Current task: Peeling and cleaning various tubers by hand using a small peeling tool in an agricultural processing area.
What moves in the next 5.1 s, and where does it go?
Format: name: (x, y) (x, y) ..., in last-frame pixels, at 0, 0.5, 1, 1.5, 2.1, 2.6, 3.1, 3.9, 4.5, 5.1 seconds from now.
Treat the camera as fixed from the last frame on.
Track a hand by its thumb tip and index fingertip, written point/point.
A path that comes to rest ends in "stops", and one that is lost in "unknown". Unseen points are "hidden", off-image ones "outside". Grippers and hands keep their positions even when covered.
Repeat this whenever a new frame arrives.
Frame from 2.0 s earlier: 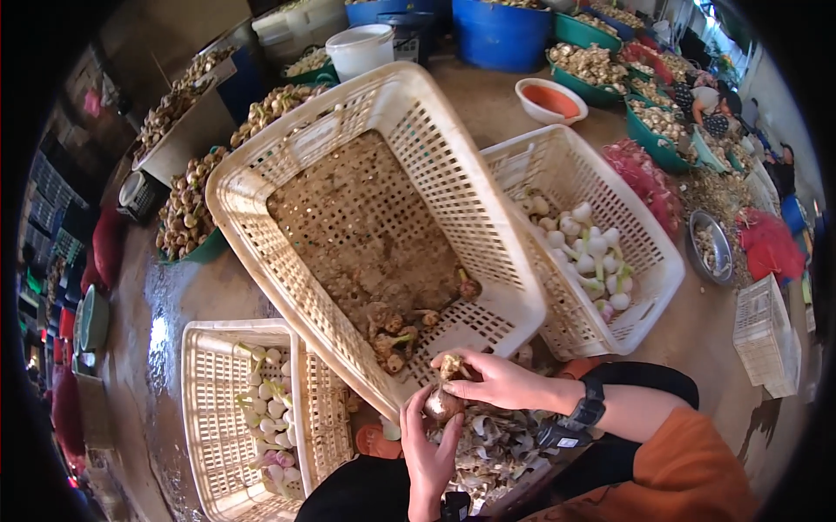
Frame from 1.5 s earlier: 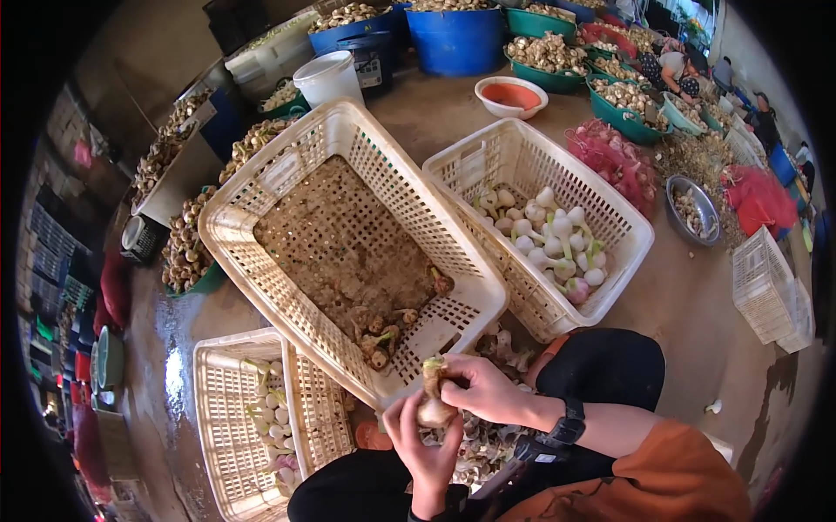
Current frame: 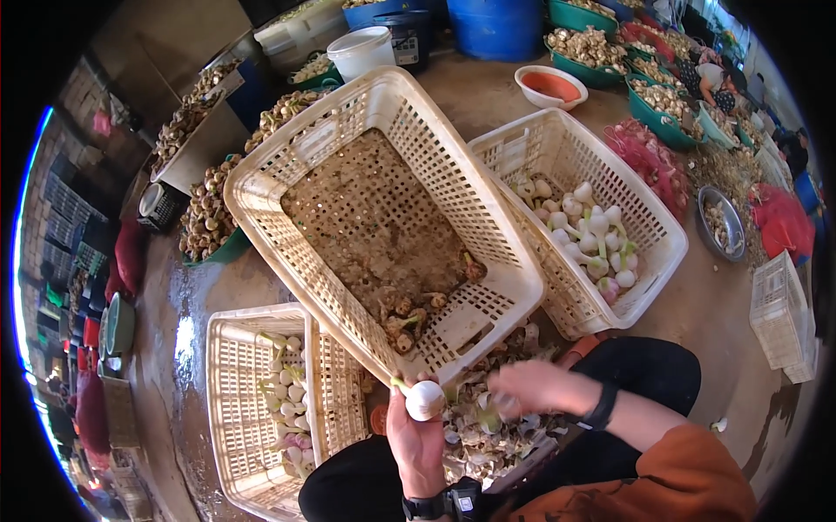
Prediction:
garlic bulb with thick green stalk: hidden hidden (428, 372) (476, 399) (458, 424) (449, 405) (447, 402) (532, 271) hidden hidden
garlic bulb with slender stalk: hidden hidden (406, 303) (406, 303) (406, 303) (406, 303) (406, 303) (406, 303) (390, 328) (463, 409)
left hand: (381, 393)/(388, 377) (312, 407)/(291, 390) (452, 386)/(410, 353) (499, 412)/(464, 376) (432, 396)/(445, 376) (426, 407)/(449, 393) (427, 395)/(431, 375) (493, 306)/(469, 277) (398, 392)/(393, 384) (481, 419)/(448, 391)
right hand: (502, 391)/(508, 387) (388, 311)/(382, 305) (436, 361)/(428, 350) (495, 382)/(490, 376) (486, 405)/(477, 392) (482, 411)/(469, 403) (480, 382)/(472, 391) (483, 415)/(469, 407) (402, 336)/(395, 323) (470, 399)/(460, 391)

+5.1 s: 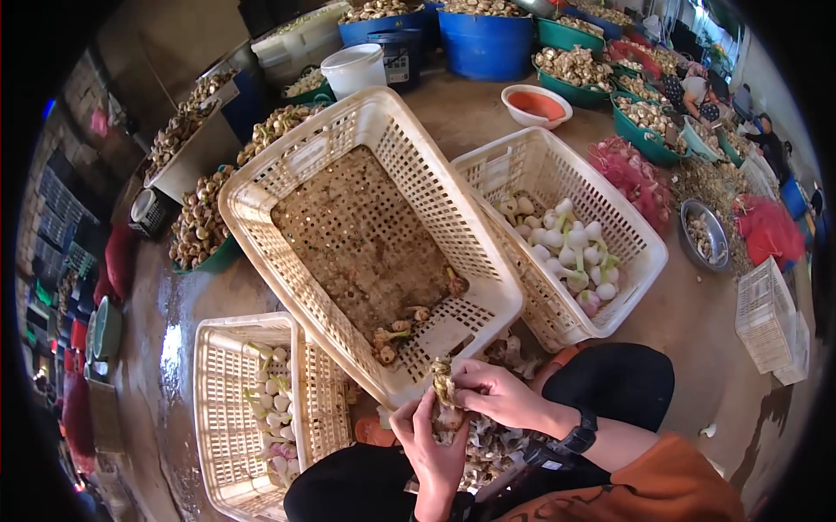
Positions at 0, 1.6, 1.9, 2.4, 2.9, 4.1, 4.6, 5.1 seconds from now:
garlic bulb with slender stalk: (447, 412) (400, 417) (312, 424) hidden hidden hidden hidden hidden
large garlic bulb with green stalk: (383, 337) (383, 337) (383, 337) (390, 336) (440, 405) (438, 426) (407, 424) (434, 412)
left hand: (465, 423)/(432, 394) (386, 410)/(390, 398) (299, 420)/(283, 410) (371, 410)/(333, 381) (462, 417)/(425, 390) (420, 435)/(422, 398) (371, 420)/(385, 397) (449, 422)/(416, 395)
right hand: (453, 402)/(443, 394) (518, 362)/(512, 374) (414, 345)/(427, 345) (404, 342)/(406, 339) (450, 394)/(447, 385) (453, 370)/(441, 375) (478, 384)/(469, 361) (445, 397)/(438, 389)

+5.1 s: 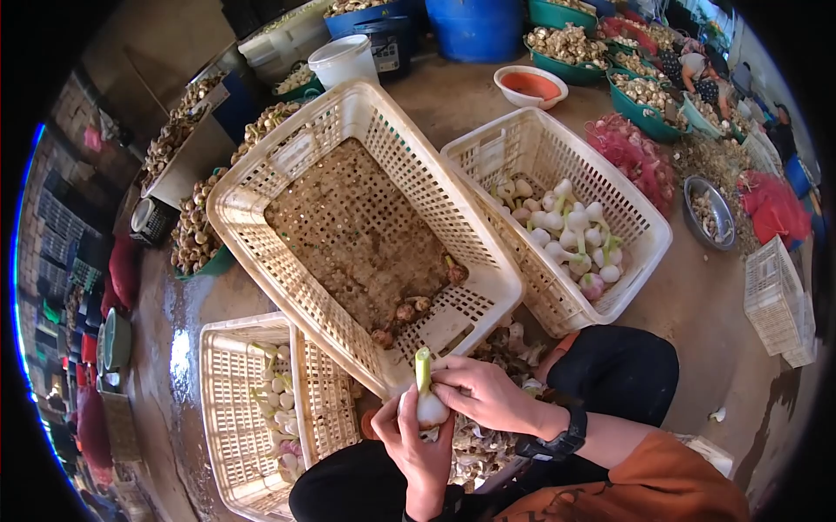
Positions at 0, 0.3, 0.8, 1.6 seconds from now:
large garlic bulb with green stalk: (430, 406) (418, 409) (412, 415) (436, 417)
left hand: (447, 416)/(409, 390) (423, 428)/(390, 383) (433, 417)/(372, 396) (431, 424)/(411, 390)
right hand: (439, 392)/(432, 383) (443, 380)/(428, 383) (439, 397)/(429, 405) (452, 355)/(441, 363)

